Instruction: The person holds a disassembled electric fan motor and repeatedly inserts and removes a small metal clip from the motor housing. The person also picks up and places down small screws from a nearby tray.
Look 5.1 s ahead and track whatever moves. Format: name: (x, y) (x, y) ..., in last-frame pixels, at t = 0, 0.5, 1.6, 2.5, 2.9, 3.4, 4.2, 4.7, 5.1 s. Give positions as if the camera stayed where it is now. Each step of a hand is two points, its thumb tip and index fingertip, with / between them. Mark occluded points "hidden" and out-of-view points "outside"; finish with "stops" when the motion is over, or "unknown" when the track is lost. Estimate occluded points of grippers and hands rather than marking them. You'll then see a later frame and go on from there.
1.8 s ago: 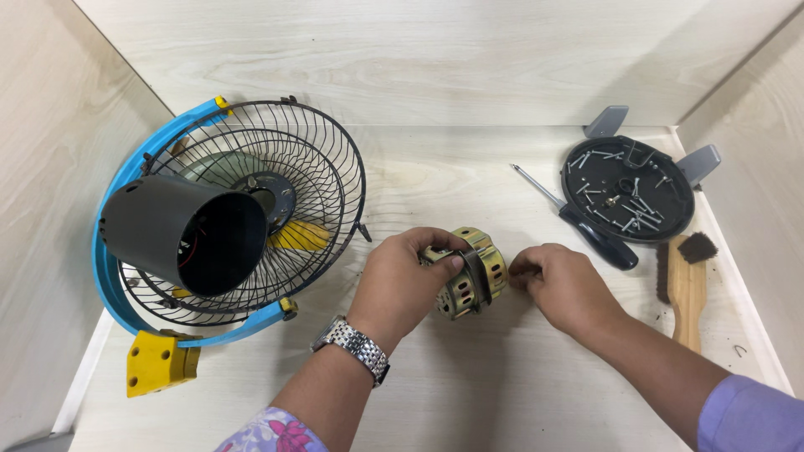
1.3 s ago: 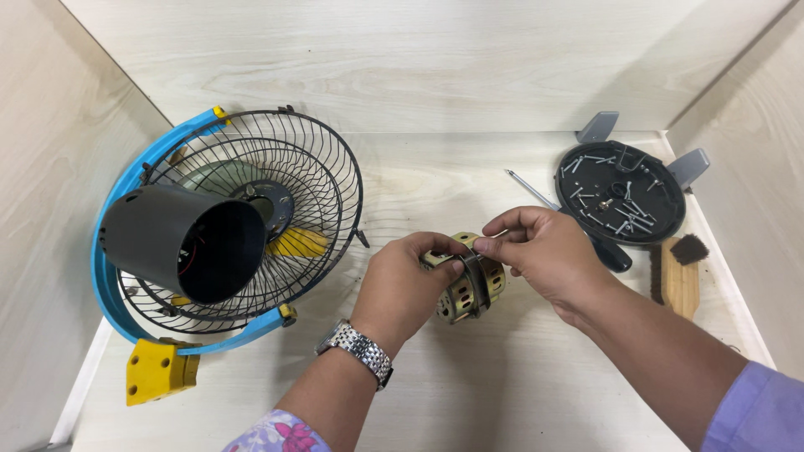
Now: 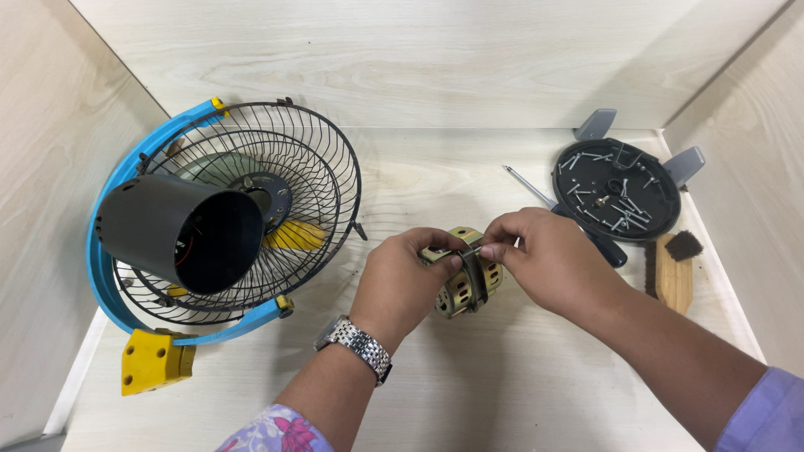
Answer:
left hand: (459, 261)/(456, 251) (460, 261)/(457, 251) (462, 263)/(461, 254) (462, 265)/(461, 257) (463, 268)/(463, 258) (464, 264)/(463, 256) (464, 269)/(463, 258) (462, 268)/(460, 256) (448, 259)/(435, 249)
right hand: (486, 250)/(489, 251) (485, 252)/(489, 252) (489, 254)/(490, 258) (483, 262)/(488, 254) (484, 259)/(486, 254) (486, 257)/(487, 252) (490, 257)/(487, 255) (491, 260)/(487, 257) (484, 267)/(482, 264)

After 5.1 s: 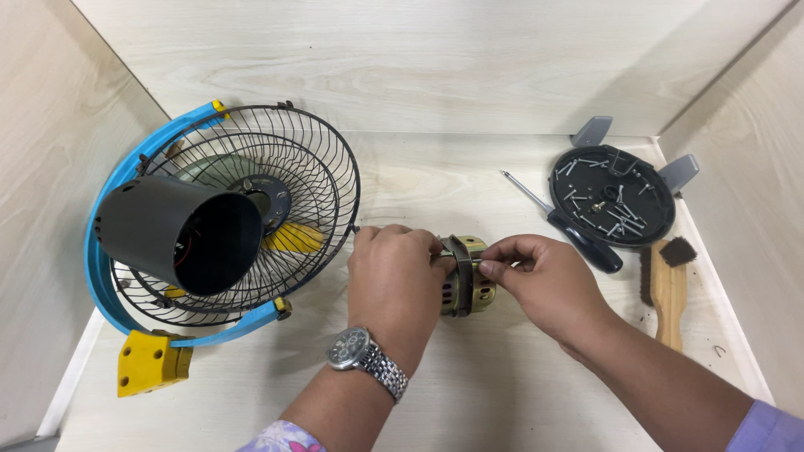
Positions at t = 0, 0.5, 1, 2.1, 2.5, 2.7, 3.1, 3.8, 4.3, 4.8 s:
left hand: (449, 260)/(437, 250) (472, 282)/(447, 263) (476, 277)/(447, 269) (473, 281)/(445, 274) stops
right hand: (483, 269)/(481, 266) (488, 273)/(493, 274) (488, 269)/(486, 266) (493, 263)/(500, 275) (490, 273)/(489, 279) (488, 272)/(489, 281) (490, 278)/(494, 266) (487, 278)/(491, 270) (487, 279)/(486, 274) (488, 273)/(483, 276)

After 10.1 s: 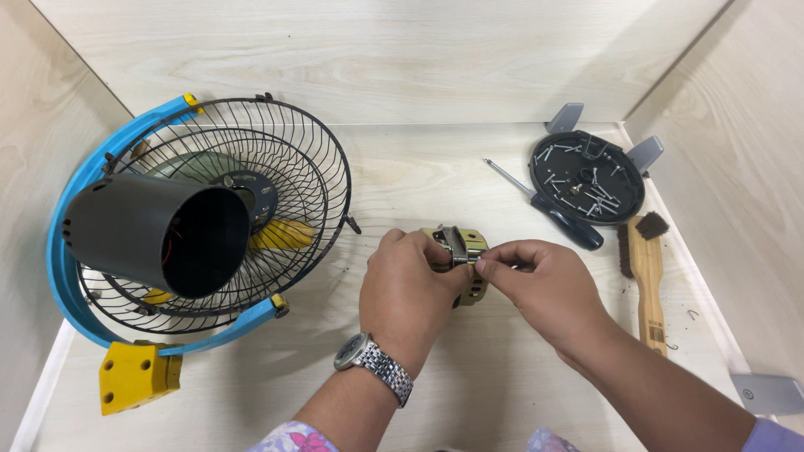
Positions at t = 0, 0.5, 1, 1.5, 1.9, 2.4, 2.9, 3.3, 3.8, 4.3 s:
right hand: (479, 262)/(478, 267) (479, 268)/(488, 270) (481, 270)/(486, 266) (478, 268)/(488, 260) (482, 270)/(486, 261) (484, 264)/(487, 254) (486, 261)/(489, 256) (486, 265)/(486, 257) stops

